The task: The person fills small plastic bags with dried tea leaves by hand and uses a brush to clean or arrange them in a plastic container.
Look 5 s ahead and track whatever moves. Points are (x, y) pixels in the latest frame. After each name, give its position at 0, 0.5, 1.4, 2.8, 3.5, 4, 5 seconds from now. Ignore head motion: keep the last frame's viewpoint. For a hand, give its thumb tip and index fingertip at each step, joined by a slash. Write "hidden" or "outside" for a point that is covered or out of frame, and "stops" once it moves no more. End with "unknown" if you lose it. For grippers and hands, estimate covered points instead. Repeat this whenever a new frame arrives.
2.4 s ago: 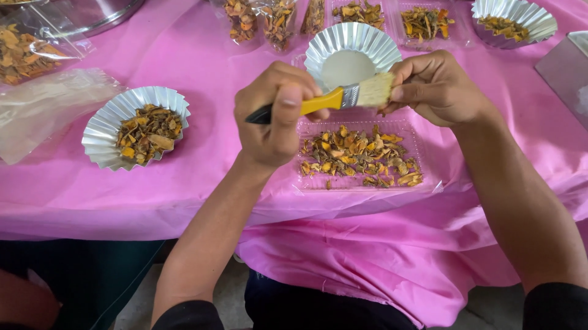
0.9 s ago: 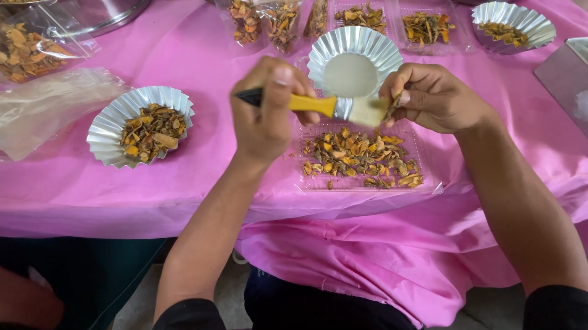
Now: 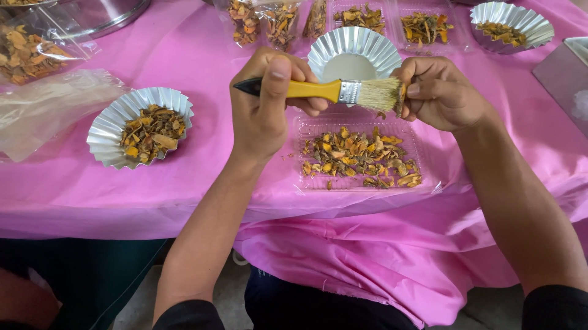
yellow-handled paintbrush: (318, 91) (316, 85) (320, 102) (325, 84) (333, 107) (337, 104) (340, 99)
large brown dried tea piece: (401, 97) (394, 88) (396, 78) stops
left hand: (282, 65)/(301, 79) (279, 67)/(300, 75) (301, 76)/(316, 88) (317, 85)/(327, 88) (327, 92)/(329, 106) (327, 90)/(327, 104) (331, 91)/(332, 106)
right hand: (408, 93)/(403, 89) (399, 83)/(398, 74) (400, 87)/(397, 60) (401, 85)/(395, 63) (402, 88)/(397, 65) (399, 88)/(391, 68) (400, 87)/(392, 67)

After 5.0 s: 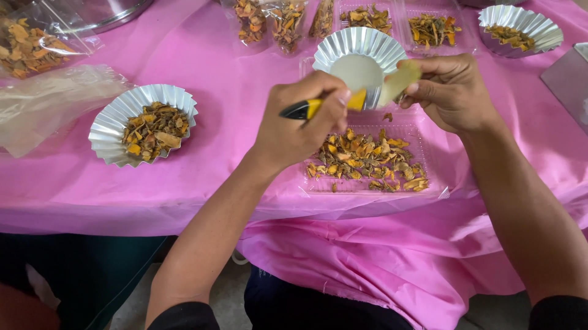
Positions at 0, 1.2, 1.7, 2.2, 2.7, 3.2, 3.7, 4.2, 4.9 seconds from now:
yellow-handled paintbrush: (349, 101) (337, 84) (347, 88) (342, 80) (345, 82) (349, 83) (345, 84) (343, 80) (339, 87)
left hand: (341, 93)/(341, 108) (331, 87)/(339, 92) (339, 96)/(342, 101) (331, 88)/(338, 95) (335, 94)/(340, 100) (337, 95)/(342, 103) (335, 95)/(341, 104) (335, 93)/(339, 102) (334, 97)/(335, 95)

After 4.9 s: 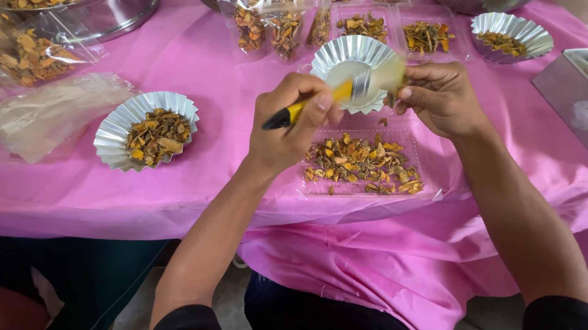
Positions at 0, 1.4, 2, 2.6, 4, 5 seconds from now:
yellow-handled paintbrush: (335, 94) (349, 113) (325, 109) (326, 108) (348, 111) (335, 114)
large brown dried tea piece: (395, 90) hidden hidden hidden (349, 101) (349, 101)
small dark dried tea piece: (383, 121) (383, 121) (383, 121) (383, 121) (400, 85) hidden
left hand: (330, 105)/(332, 103) (343, 117)/(339, 124) (319, 102)/(318, 108) (321, 101)/(319, 110) (343, 114)/(346, 118) (334, 110)/(333, 116)
right hand: (402, 95)/(394, 77) (402, 89)/(406, 90) (387, 77)/(391, 60) (389, 120)/(389, 114) (402, 90)/(398, 85) (388, 75)/(392, 64)

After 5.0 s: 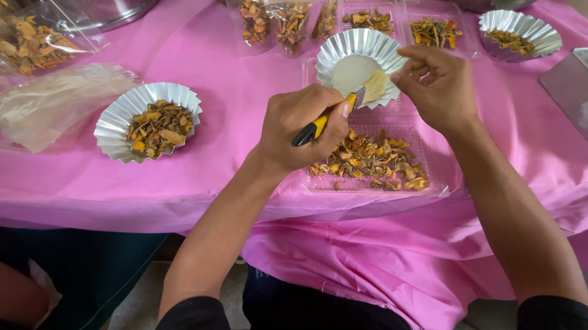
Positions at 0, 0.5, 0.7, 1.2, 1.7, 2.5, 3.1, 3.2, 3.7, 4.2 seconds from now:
yellow-handled paintbrush: (344, 109) (340, 109) (341, 109) (344, 112) (330, 116) (328, 109) (335, 116) (335, 112) (349, 121) (335, 116)
small orange dried tea piece: hidden hidden (372, 147) (381, 136) (381, 110) (382, 107) (389, 105) (391, 101) (400, 100) (386, 79)
left hand: (343, 104)/(342, 111) (341, 105)/(339, 112) (342, 106)/(341, 110) (343, 109)/(341, 114) (331, 98)/(326, 112) (325, 95)/(319, 111) (335, 105)/(333, 114) (332, 106)/(331, 110) (344, 117)/(343, 125) (337, 101)/(331, 117)
right hand: (395, 72)/(400, 61) (372, 153)/(365, 143) (373, 152)/(369, 147) (385, 140)/(382, 135) (389, 99)/(389, 105) (388, 101)/(385, 111) (401, 106)/(397, 111) (403, 103)/(401, 110) (405, 98)/(402, 104) (395, 85)/(393, 82)

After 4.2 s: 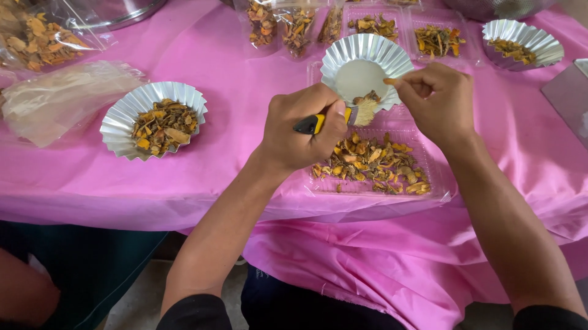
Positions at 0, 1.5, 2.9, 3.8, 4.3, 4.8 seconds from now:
yellow-handled paintbrush: (338, 117) (332, 115) (337, 124) (326, 93) (317, 103) (346, 113)
thin dried tea sliver: hidden (387, 118) (381, 114) (387, 107) (386, 107) (395, 96)
left hand: (340, 102)/(334, 118) (333, 97)/(329, 116) (339, 111)/(335, 124) (315, 78)/(319, 92) (313, 80)/(314, 99) (347, 103)/(343, 115)
right hand: (397, 87)/(395, 84) (394, 117)/(393, 119) (387, 113)/(389, 110) (394, 102)/(398, 102) (394, 101)/(396, 101) (401, 94)/(403, 99)

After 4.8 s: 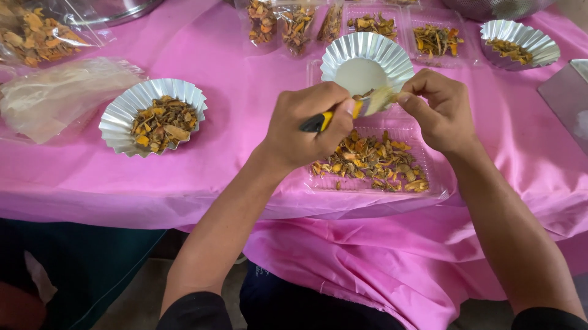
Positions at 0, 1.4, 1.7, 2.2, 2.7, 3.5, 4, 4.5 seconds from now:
yellow-handled paintbrush: (347, 112) (331, 108) (330, 106) (348, 121) (332, 96) (330, 105) (330, 107) (330, 110)
flat orange dried tea piece: hidden hidden (373, 129) (399, 99) (397, 104) hidden hidden (370, 96)
left hand: (348, 102)/(345, 114) (329, 89)/(328, 107) (327, 92)/(327, 103) (349, 111)/(346, 122) (329, 87)/(329, 96) (328, 86)/(321, 105) (330, 89)/(319, 109) (331, 93)/(320, 112)
right hand: (400, 95)/(403, 100) (356, 154)/(356, 156) (375, 132)/(374, 133) (407, 98)/(404, 97) (406, 102)/(400, 100) (389, 110)/(390, 103) (399, 150)/(385, 150) (391, 146)/(392, 148)

